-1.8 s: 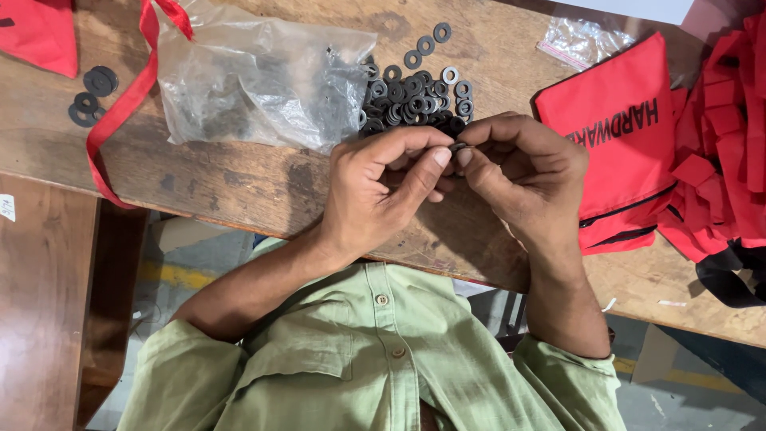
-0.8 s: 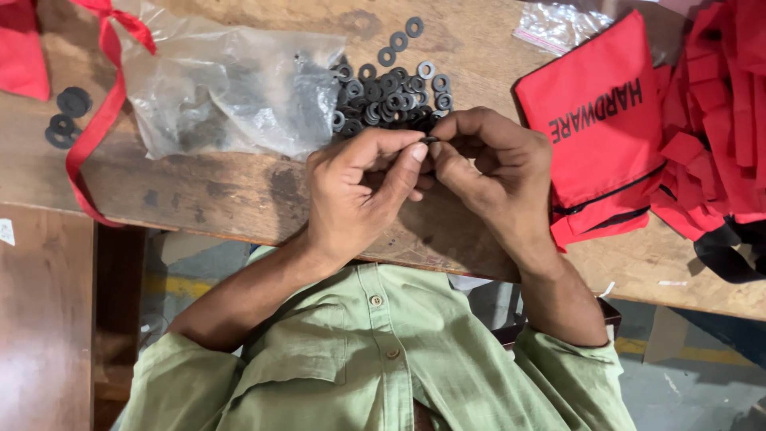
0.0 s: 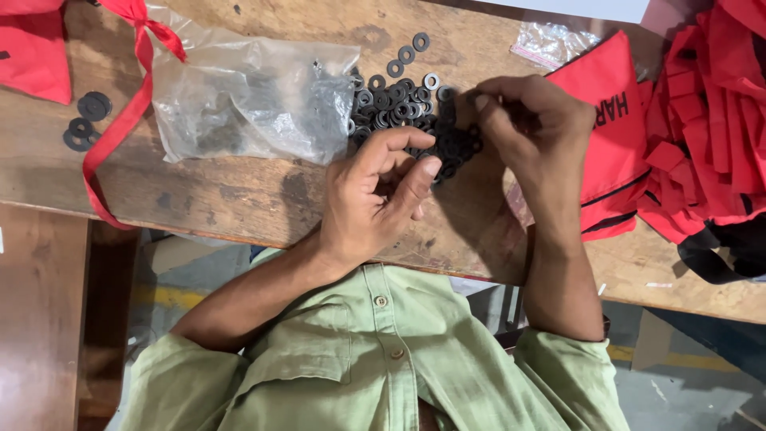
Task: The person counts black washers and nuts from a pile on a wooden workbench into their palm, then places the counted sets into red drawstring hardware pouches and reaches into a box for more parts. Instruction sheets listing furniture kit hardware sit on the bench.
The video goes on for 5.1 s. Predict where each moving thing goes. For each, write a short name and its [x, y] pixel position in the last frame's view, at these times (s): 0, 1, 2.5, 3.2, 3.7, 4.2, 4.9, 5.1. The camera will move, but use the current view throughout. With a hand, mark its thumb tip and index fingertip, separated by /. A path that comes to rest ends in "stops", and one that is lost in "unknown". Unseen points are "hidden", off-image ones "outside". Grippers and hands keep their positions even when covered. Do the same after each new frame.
handful of black washers: hidden [396, 166] [400, 183] [397, 189] [397, 184] [391, 185] [350, 191] [365, 190]
black washer: [472, 96] hidden [490, 86] stops
left hand: [433, 168]/[427, 144] [365, 155]/[405, 125] [341, 160]/[409, 140] [338, 162]/[409, 142] [332, 162]/[406, 144] [330, 162]/[400, 144] [277, 173]/[356, 145] [293, 170]/[373, 145]
right hand: [479, 109]/[477, 96] [438, 93]/[424, 74] [445, 149]/[444, 133] [449, 131]/[451, 115] [426, 102]/[419, 86] [422, 165]/[400, 142] [403, 96]/[405, 86] [433, 138]/[433, 129]

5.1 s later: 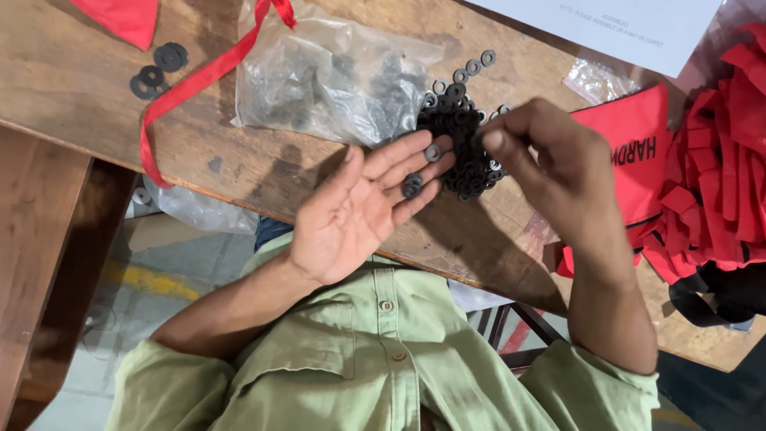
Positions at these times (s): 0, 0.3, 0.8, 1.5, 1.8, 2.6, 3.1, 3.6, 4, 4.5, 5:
handful of black washers: [415, 180] [429, 179] [430, 176] [425, 177] [428, 176] [445, 169] [438, 172] [426, 189] [425, 180] [428, 178] [431, 179]
left hand: [350, 146]/[429, 136] [355, 143]/[441, 134] [351, 143]/[438, 133] [348, 140]/[439, 131] [352, 141]/[441, 129] [366, 133]/[453, 122] [362, 134]/[450, 124] [352, 140]/[448, 137] [351, 139]/[443, 134] [351, 141]/[445, 136] [351, 143]/[444, 141]
right hand: [488, 139]/[490, 131] [460, 187]/[462, 169] [494, 181]/[502, 164] [441, 233]/[418, 209] [439, 233]/[420, 205] [543, 164]/[541, 141] [539, 125]/[545, 112] [457, 175]/[452, 157] [510, 171]/[515, 158] [453, 199]/[462, 178] [467, 197]/[469, 183]

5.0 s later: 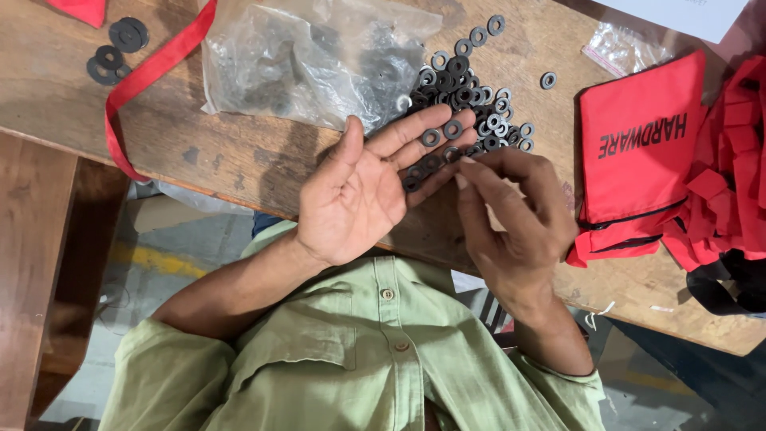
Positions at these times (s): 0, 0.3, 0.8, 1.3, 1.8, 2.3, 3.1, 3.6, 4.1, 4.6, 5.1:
handful of black washers: [432, 156] [431, 155] [442, 144] [443, 152] [420, 181] [424, 161] [423, 160] [427, 161] [430, 160] [434, 165] [447, 151]
black washer: hidden hidden [563, 112] [536, 135] stops
black washer: hidden hidden hidden hidden hidden hidden [524, 160] [519, 159] [466, 182] [461, 189] [549, 162]
left hand: [346, 116]/[445, 115] [348, 114]/[448, 107] [351, 106]/[451, 98] [353, 110]/[454, 109] [351, 121]/[442, 125] [345, 121]/[441, 121] [341, 123]/[438, 119] [346, 121]/[443, 120] [347, 121]/[445, 120] [356, 127]/[454, 127] [358, 112]/[462, 111]
right hand: [468, 176]/[472, 160] [557, 166]/[571, 155] [549, 145]/[550, 127] [563, 143]/[567, 137] [430, 173]/[417, 151] [535, 160]/[539, 146] [538, 163]/[542, 156] [540, 159]/[541, 151] [487, 178]/[483, 175] [484, 184]/[484, 180] [557, 163]/[559, 158]

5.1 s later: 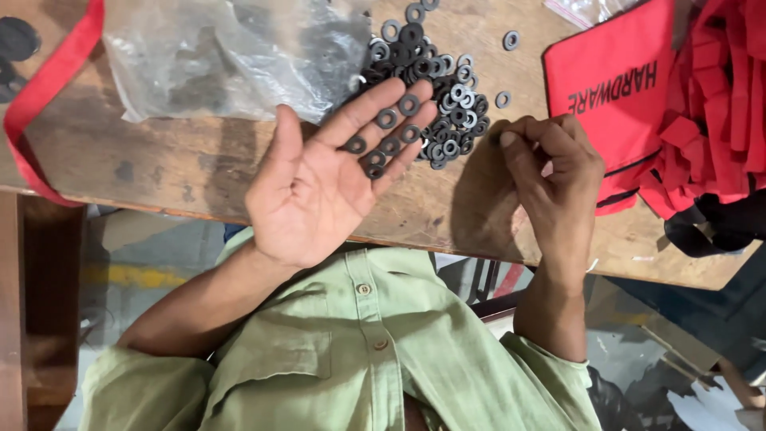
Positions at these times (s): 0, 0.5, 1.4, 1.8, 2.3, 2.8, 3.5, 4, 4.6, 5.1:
handful of black washers: [385, 138] [387, 137] [378, 147] [372, 146] [368, 144] [370, 149] [371, 152] [373, 160] [375, 162] [384, 164]
black washer: [497, 138] [468, 160] [455, 93] stops
left hand: [278, 104]/[397, 92] [280, 100]/[399, 92] [277, 111]/[397, 107] [258, 112]/[386, 103] [244, 110]/[380, 96] [252, 118]/[383, 102] [262, 118]/[389, 101] [270, 123]/[390, 105] [279, 122]/[394, 116] [284, 123]/[403, 110]
right hand: [510, 138]/[512, 133] [470, 169]/[477, 159] [408, 196]/[386, 160] [382, 214]/[350, 184] [388, 216]/[364, 187] [393, 211]/[372, 176] [395, 215]/[367, 182] [426, 200]/[406, 154] [433, 184]/[427, 135] [512, 168]/[501, 114]

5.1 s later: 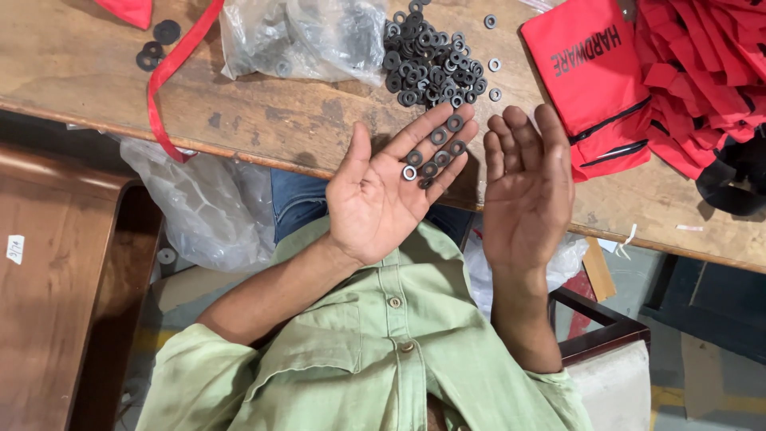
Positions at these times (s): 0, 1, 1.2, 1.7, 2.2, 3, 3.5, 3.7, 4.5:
handful of black washers: [436, 151] [452, 120] [457, 126] [445, 148] [449, 180] [444, 163] [440, 140] [445, 136] [486, 139]
left hand: [354, 118]/[451, 105] [379, 96]/[459, 63] [381, 99]/[464, 66] [374, 129]/[451, 111] [373, 148]/[477, 113] [370, 136]/[451, 106] [370, 118]/[449, 87] [374, 115]/[450, 76] [473, 99]/[505, 143]
right hand: [557, 152]/[544, 107] [563, 128]/[484, 88] [567, 132]/[487, 91] [563, 152]/[481, 117] [554, 164]/[483, 144] [539, 157]/[469, 124] [533, 135]/[467, 109] [535, 131]/[470, 102] [505, 116]/[473, 93]

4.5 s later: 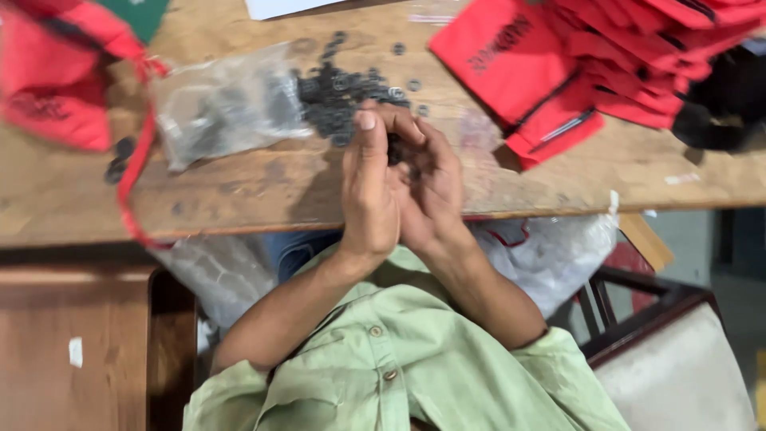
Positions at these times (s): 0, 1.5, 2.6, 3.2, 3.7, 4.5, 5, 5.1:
red HARDWARE zip pouch: [517, 74] [484, 47] [513, 51] [563, 79] [552, 78] [518, 101] [475, 124] [477, 126]
handful of black washers: [394, 150] [606, 152] [567, 143] [556, 112] [530, 120] hidden hidden hidden
white instruction sheet: [293, 6] [293, 6] [293, 6] [293, 6] [293, 6] [293, 6] outside outside
left hand: [356, 120]/[405, 149] [518, 100]/[518, 82] [529, 114]/[558, 79] [535, 94]/[559, 60] [520, 88]/[544, 54] [492, 173]/[498, 153] [489, 202]/[495, 189] [488, 204]/[494, 191]
right hand: [411, 126]/[380, 114] [651, 123]/[605, 108] [603, 112]/[555, 103] [651, 55]/[561, 56] [654, 37]/[551, 43] [434, 69]/[408, 34] [373, 13]/outside [368, 1]/outside

